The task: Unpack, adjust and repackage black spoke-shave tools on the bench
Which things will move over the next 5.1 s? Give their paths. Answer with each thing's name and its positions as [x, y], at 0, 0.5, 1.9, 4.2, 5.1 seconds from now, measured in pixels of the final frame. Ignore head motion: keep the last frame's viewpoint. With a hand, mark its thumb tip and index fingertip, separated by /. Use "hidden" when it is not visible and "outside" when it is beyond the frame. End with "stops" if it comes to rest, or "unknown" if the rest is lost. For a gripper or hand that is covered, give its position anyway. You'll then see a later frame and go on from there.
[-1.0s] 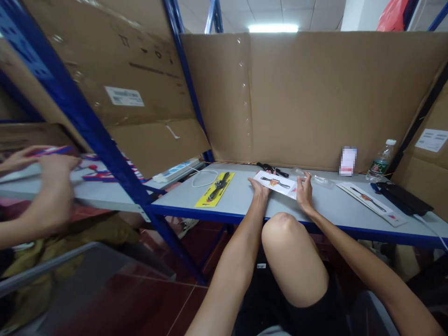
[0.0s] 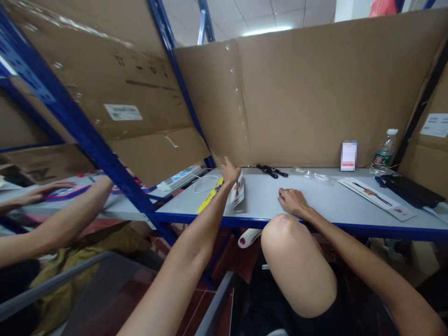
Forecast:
spokeshave package with white printed card: [238, 189] [240, 180] [233, 183] stops
left hand: [243, 165]/[233, 159] [244, 193]/[251, 183] [281, 182]/[288, 175] [277, 181]/[281, 175] [288, 180]/[292, 179]
right hand: [280, 197]/[280, 196] [308, 186]/[306, 185] [330, 195]/[327, 188] [331, 192]/[326, 189] [331, 190]/[328, 181]

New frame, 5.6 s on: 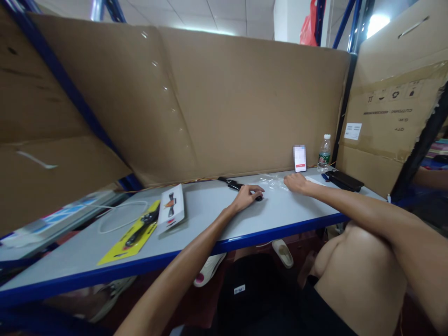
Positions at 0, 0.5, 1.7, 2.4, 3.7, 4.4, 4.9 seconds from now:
black spokeshave: [240, 189] [251, 192] [255, 193] [255, 194] [251, 184] [251, 190] [250, 192]
clear plastic blister shell: [273, 181] [258, 172] [220, 174] [216, 178] [248, 193] [248, 194] [252, 196]
left hand: [262, 193]/[265, 194] [233, 184]/[233, 181] [207, 166]/[224, 165] [204, 170]/[220, 168] [246, 178]/[253, 182] [251, 186]/[253, 183] [250, 187]/[253, 185]
right hand: [291, 183]/[288, 185] [281, 180]/[278, 177] [265, 191]/[269, 193] [266, 204]/[270, 203] [257, 195]/[254, 193] [261, 193]/[255, 194] [307, 182]/[308, 178]

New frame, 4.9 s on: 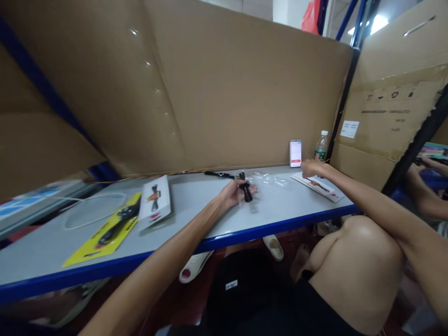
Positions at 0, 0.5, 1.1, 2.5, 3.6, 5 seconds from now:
black spokeshave: [245, 187] [244, 186] [232, 181] [217, 183] [216, 182] hidden
clear plastic blister shell: [246, 190] [245, 189] [235, 182] [220, 184] [219, 184] hidden
yellow and white backing card: [318, 187] [319, 187] [292, 161] [271, 187] [254, 195] [233, 189]
left hand: [245, 181]/[248, 180] [245, 182]/[246, 178] [232, 174]/[233, 171] [209, 176]/[217, 171] [197, 174]/[212, 172] unknown
right hand: [303, 178]/[304, 174] [309, 192]/[314, 184] [294, 173]/[297, 162] [266, 196]/[262, 182] [258, 210]/[255, 191] [248, 209]/[251, 189]

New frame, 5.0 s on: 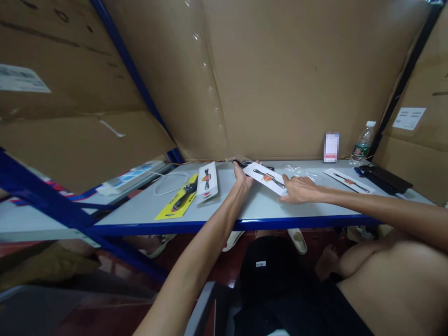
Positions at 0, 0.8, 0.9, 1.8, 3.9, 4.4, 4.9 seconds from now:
black spokeshave: hidden [243, 164] [242, 164] hidden hidden hidden [223, 177]
yellow and white backing card: [267, 178] [265, 183] [264, 183] [266, 175] hidden hidden [220, 179]
right hand: [279, 199]/[283, 180] [275, 203]/[280, 187] [274, 203]/[280, 187] [275, 194]/[275, 175] [297, 172]/[299, 173] [302, 168]/[305, 171] [343, 182]/[349, 178]

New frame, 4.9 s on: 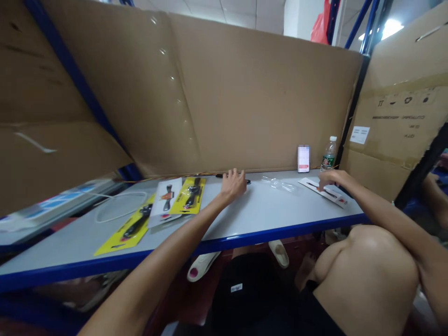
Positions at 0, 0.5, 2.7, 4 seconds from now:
black spokeshave: [231, 178] [231, 178] [233, 177] [252, 191]
clear plastic blister shell: [278, 184] [278, 184] [240, 189] [248, 192]
left hand: [245, 180]/[243, 174] [252, 185]/[256, 175] [245, 198]/[249, 195] [251, 197]/[256, 184]
right hand: [315, 190]/[320, 185] [321, 195]/[323, 191] [239, 183]/[241, 181] [265, 194]/[262, 194]

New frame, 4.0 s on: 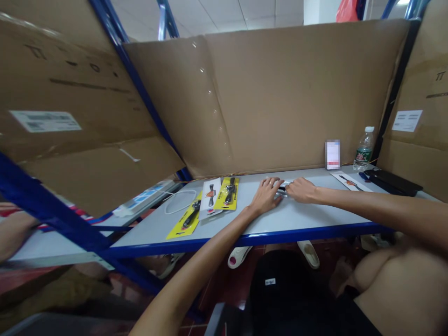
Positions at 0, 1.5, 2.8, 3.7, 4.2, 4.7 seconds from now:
yellow and white backing card: [350, 183] [354, 185] [284, 171] [340, 217] stops
right hand: [294, 193]/[291, 193] [348, 194]/[356, 190] [314, 188]/[303, 172] [359, 235]/[350, 220] [360, 237]/[349, 222] [361, 239]/[347, 223]

